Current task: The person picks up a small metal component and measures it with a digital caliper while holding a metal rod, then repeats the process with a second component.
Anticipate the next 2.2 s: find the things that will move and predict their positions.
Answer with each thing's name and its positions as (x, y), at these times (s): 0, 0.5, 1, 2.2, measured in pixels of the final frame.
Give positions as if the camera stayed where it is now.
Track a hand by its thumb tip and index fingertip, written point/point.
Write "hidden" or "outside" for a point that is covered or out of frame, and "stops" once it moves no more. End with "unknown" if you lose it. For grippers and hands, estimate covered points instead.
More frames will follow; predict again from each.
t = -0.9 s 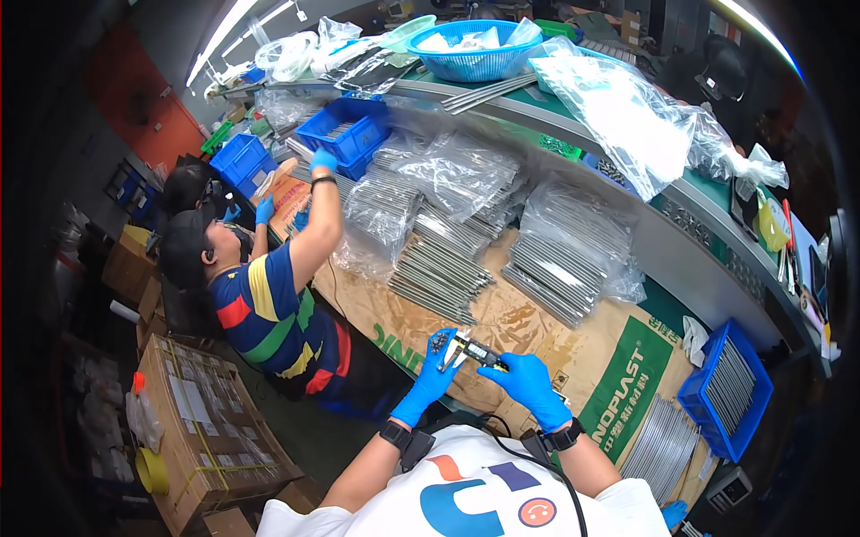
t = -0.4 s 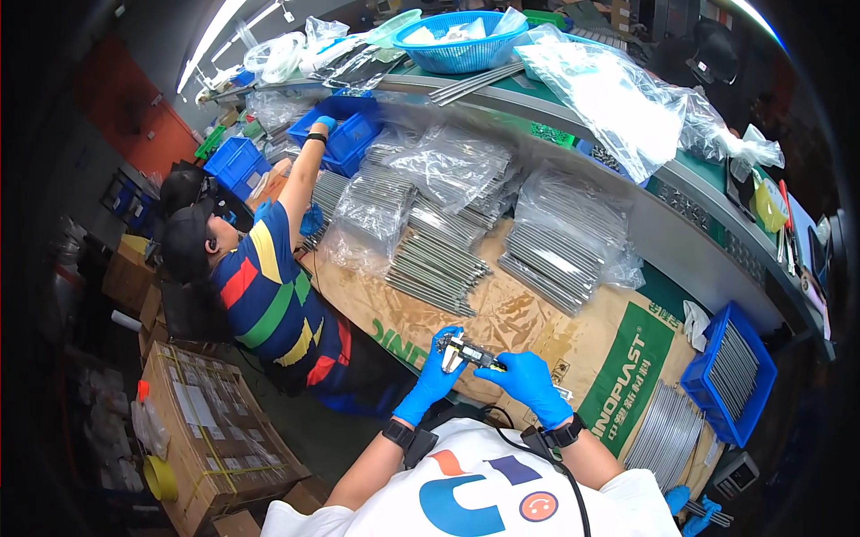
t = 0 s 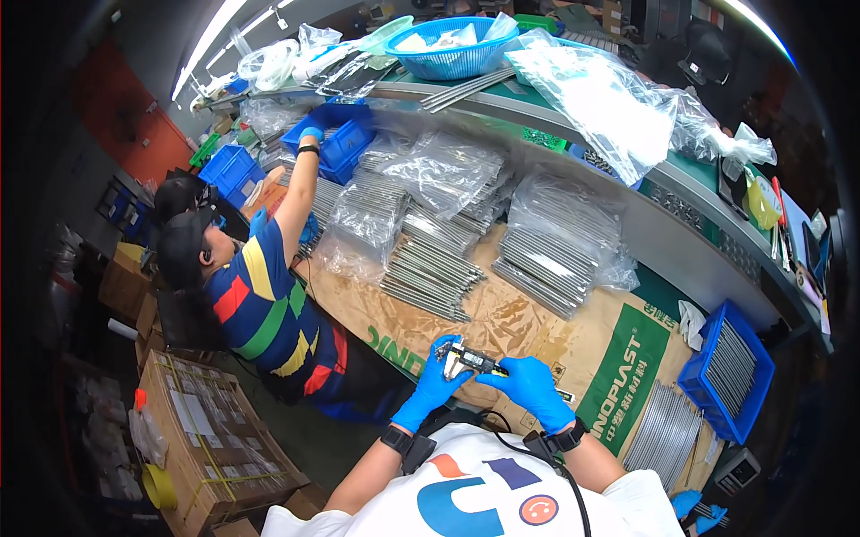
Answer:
digital caliper: (474, 360) (488, 329) (530, 309) (544, 354)
bundle of metal rods: (443, 350) (430, 357) (479, 330) (458, 317)
left hand: (470, 370)/(456, 336) (456, 371)/(451, 342) (492, 339)/(484, 323) (468, 330)/(479, 327)
right hand: (480, 381)/(500, 372) (490, 352)/(515, 348) (527, 327)/(544, 336) (542, 369)/(554, 375)

